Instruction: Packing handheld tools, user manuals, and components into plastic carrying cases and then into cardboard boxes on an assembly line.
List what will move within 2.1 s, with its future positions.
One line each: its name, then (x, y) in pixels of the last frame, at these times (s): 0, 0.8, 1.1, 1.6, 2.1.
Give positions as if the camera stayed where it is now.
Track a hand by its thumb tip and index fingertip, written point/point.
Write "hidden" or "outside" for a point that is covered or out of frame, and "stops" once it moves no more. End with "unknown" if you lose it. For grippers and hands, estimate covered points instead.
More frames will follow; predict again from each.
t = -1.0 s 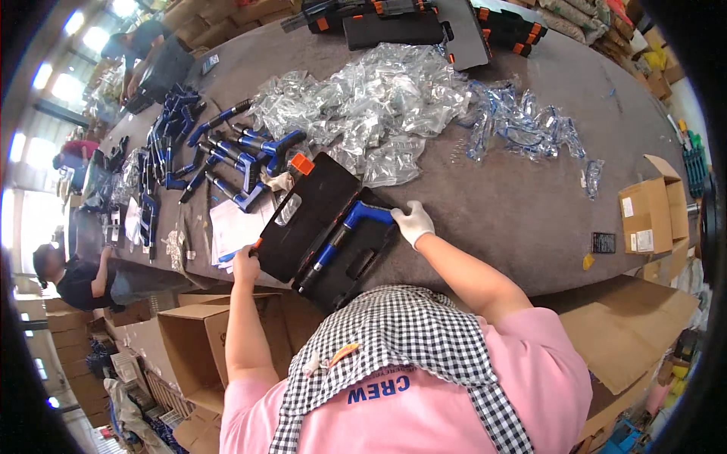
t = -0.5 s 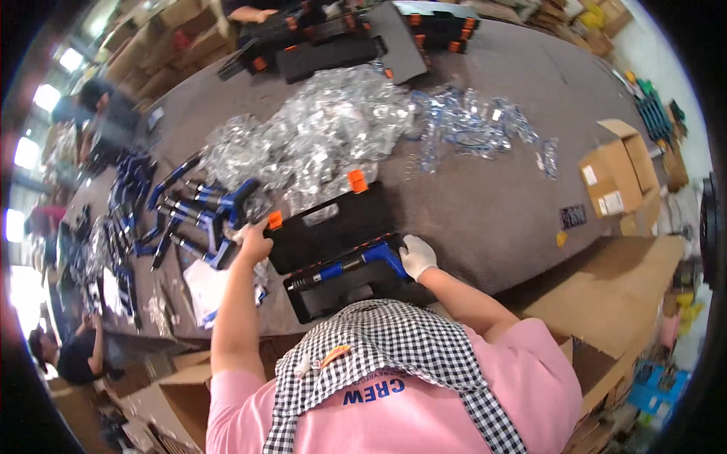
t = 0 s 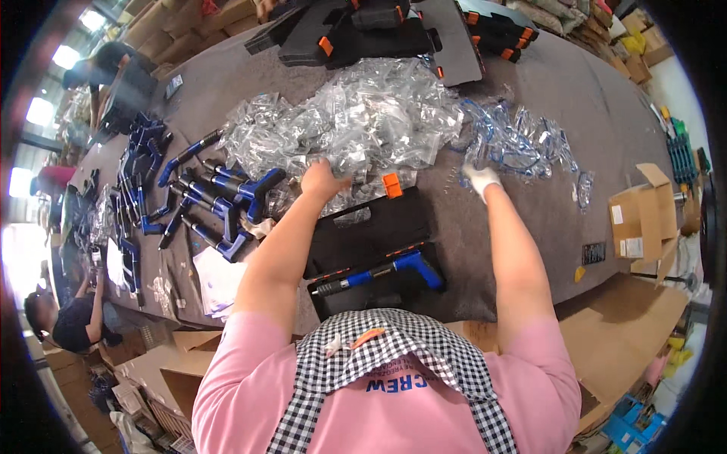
clear plastic bag of small parts: (333, 170) (347, 300) stops
safety glasses in clear plastic wrap: (475, 157) (385, 285) (378, 283) stops
left hand: (346, 179)/(323, 164) (336, 303)/(337, 290) (343, 305)/(334, 291) (320, 276)/(313, 277) (264, 290)/(253, 272)
right hand: (462, 168)/(476, 175) (411, 276)/(396, 259) (404, 281)/(389, 266) (410, 287)/(394, 269) (404, 275)/(397, 260)

